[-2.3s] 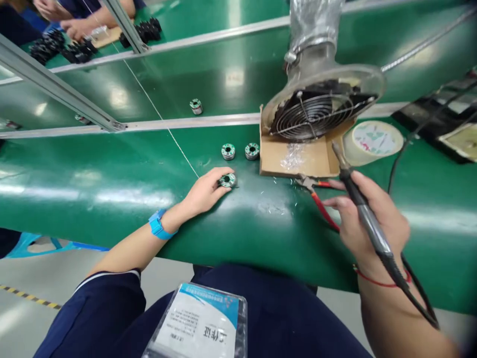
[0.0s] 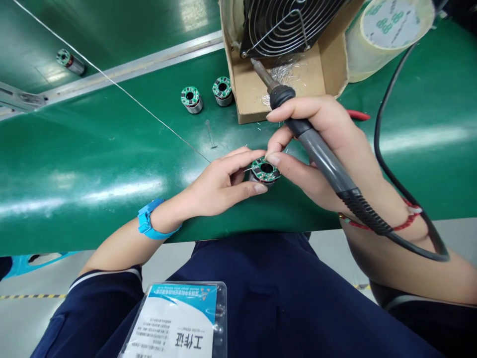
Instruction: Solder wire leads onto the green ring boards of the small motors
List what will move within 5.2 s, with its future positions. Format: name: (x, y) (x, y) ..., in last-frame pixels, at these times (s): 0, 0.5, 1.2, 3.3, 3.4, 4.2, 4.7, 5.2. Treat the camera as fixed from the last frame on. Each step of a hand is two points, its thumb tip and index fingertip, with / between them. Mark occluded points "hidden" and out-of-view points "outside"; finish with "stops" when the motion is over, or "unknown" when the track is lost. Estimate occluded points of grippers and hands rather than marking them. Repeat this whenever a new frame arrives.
soldering iron: (313, 146) (318, 148) (299, 154) hidden hidden hidden (364, 123) (337, 144)
red-handled cutters: (356, 115) (356, 115) (356, 115) (356, 115) (356, 115) (356, 115) (309, 136) (296, 166)
solder wire: (145, 109) (140, 102) (140, 99) (171, 121) (171, 121) (169, 121) (168, 127) (169, 129)
small motor with green ring board: (264, 172) (263, 169) (258, 152) (255, 150) (255, 150) (252, 149) (252, 154) (252, 160)
left hand: (270, 190)/(278, 162) (269, 187)/(274, 159) (228, 153)/(237, 149) (255, 159)/(263, 137) (255, 159)/(263, 137) (253, 158)/(258, 135) (266, 164)/(258, 143) (261, 169)/(258, 149)
right hand: (269, 157)/(269, 126) (272, 155)/(275, 114) (273, 159)/(262, 125) unknown

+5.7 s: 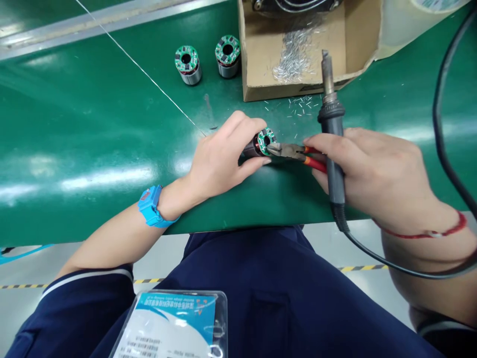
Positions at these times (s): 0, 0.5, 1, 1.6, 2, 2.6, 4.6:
soldering iron: (333, 139) (384, 67) (400, 104) (400, 101) (443, 116) (404, 126) (409, 150)
red-handled cutters: (302, 154) (335, 90) (331, 100) stops
solder wire: (149, 80) hidden outside outside (75, 92) (75, 92) (140, 34)
small motor with green ring board: (262, 143) outside outside outside stops
small motor with green ring board: hidden outside outside (117, 42) (179, 116) (300, 153) (272, 134)
left hand: (262, 158)/(264, 132) (198, 39)/(185, 22) outside (146, 68)/(136, 52) (191, 135)/(188, 117) (287, 184)/(299, 148) (236, 133)/(266, 120)
right hand: (312, 161)/(305, 145) (322, 112)/(347, 77) (381, 82)/(391, 55) (369, 85)/(400, 44) (378, 101)/(414, 46) (297, 137)/(304, 66) (350, 143)/(353, 115)

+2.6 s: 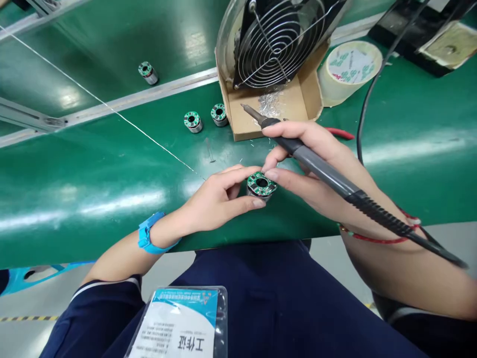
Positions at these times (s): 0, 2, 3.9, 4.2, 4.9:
soldering iron: (320, 167) (340, 179) hidden (349, 146) (322, 154)
red-handled cutters: (339, 133) (339, 133) (339, 133) (289, 140) (281, 176)
solder wire: (130, 124) (163, 117) (181, 139) (177, 139) (176, 143)
small motor with green ring board: (259, 186) (256, 165) (257, 164) (257, 165) (257, 169)
left hand: (265, 204)/(272, 177) (231, 165)/(250, 156) (252, 176)/(263, 151) (252, 176)/(265, 157) (256, 180)/(258, 163)
right hand: (265, 172)/(260, 134) (306, 173)/(304, 154) unknown

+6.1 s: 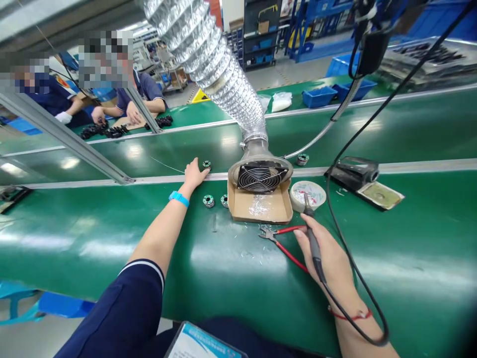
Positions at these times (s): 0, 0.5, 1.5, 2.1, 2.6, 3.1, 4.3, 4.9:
soldering iron: (313, 244) (312, 263) (295, 275) (296, 276) (317, 243) (314, 245) (305, 283) (290, 264)
solder wire: (168, 166) (151, 189) (191, 203) (179, 176) (158, 172) hidden (173, 198) (194, 209)
small motor with green ring board: (206, 165) (156, 185) stops
small motor with green ring board: (302, 159) (302, 159) hidden hidden hidden hidden (222, 243) (254, 268)
left hand: (206, 168)/(201, 163) (189, 189)/(183, 184) (268, 274)/(264, 275) (273, 289)/(266, 303) (207, 178)/(214, 184) unknown
right hand: (296, 232)/(299, 216) (293, 249)/(301, 224) (286, 283)/(276, 263) (277, 277)/(274, 262) (297, 228)/(302, 217) (298, 231)/(300, 218) (282, 266)/(283, 242) (257, 257)/(257, 230)

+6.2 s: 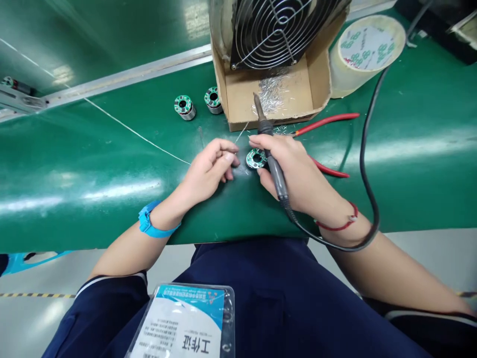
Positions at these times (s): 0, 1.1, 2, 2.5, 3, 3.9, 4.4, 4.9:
soldering iron: (272, 159) (335, 194) (341, 145) (344, 126) (347, 132) (362, 97) (359, 126) (354, 165)
red-handled cutters: (309, 134) (309, 134) (309, 134) (299, 140) (306, 163) (304, 128) stops
solder wire: (130, 129) (152, 122) (156, 130) (163, 118) (160, 124) (75, 36) (66, 55) (112, 97)
small motor with green ring board: (256, 159) (257, 160) (255, 160) (253, 160) (251, 166) (166, 36) (145, 33) (127, 51)
small motor with green ring board: (184, 107) (184, 107) (184, 107) (184, 107) (184, 107) (184, 107) (184, 107) (215, 143)
left hand: (235, 157)/(238, 152) (232, 164)/(234, 174) (251, 168)/(258, 148) (251, 172)/(261, 153) (264, 175)/(256, 159) (178, 21)/(169, 39) (174, 56)/(158, 46) (224, 156)/(218, 132)
right hand: (263, 168)/(247, 137) (304, 190)/(309, 172) unknown

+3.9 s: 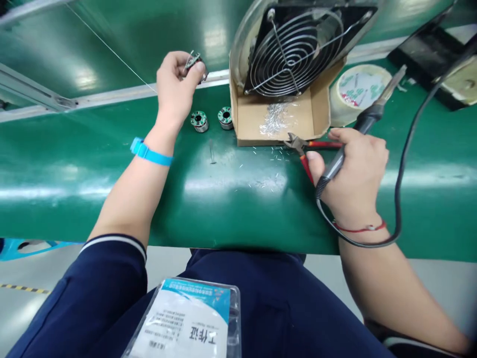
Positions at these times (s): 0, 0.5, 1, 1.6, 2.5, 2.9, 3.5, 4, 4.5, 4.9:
soldering iron: (358, 129) (353, 154) (347, 188) (327, 188) (278, 170) (335, 192) (335, 211) (337, 203) (351, 165) (358, 148)
red-handled cutters: (306, 150) (307, 148) (307, 148) (307, 148) (307, 148) (307, 148) (307, 148) (307, 148) (307, 148) (315, 160)
solder wire: (119, 58) (107, 70) (141, 108) (173, 132) (163, 129) (173, 118) (181, 128) (180, 134) (180, 129) (178, 135)
small motor with green ring board: (194, 66) (176, 61) (162, 76) stops
small motor with green ring board: (199, 121) (199, 121) (224, 155) (269, 194) (265, 174) stops
left hand: (204, 53)/(193, 64) (196, 78)/(183, 68) (230, 167)/(227, 145) (272, 215)/(281, 187) (245, 182)/(251, 166) (239, 176)/(246, 179) (246, 175)/(251, 179) (259, 181)/(266, 166) (259, 187)/(269, 165) (267, 188)/(263, 169)

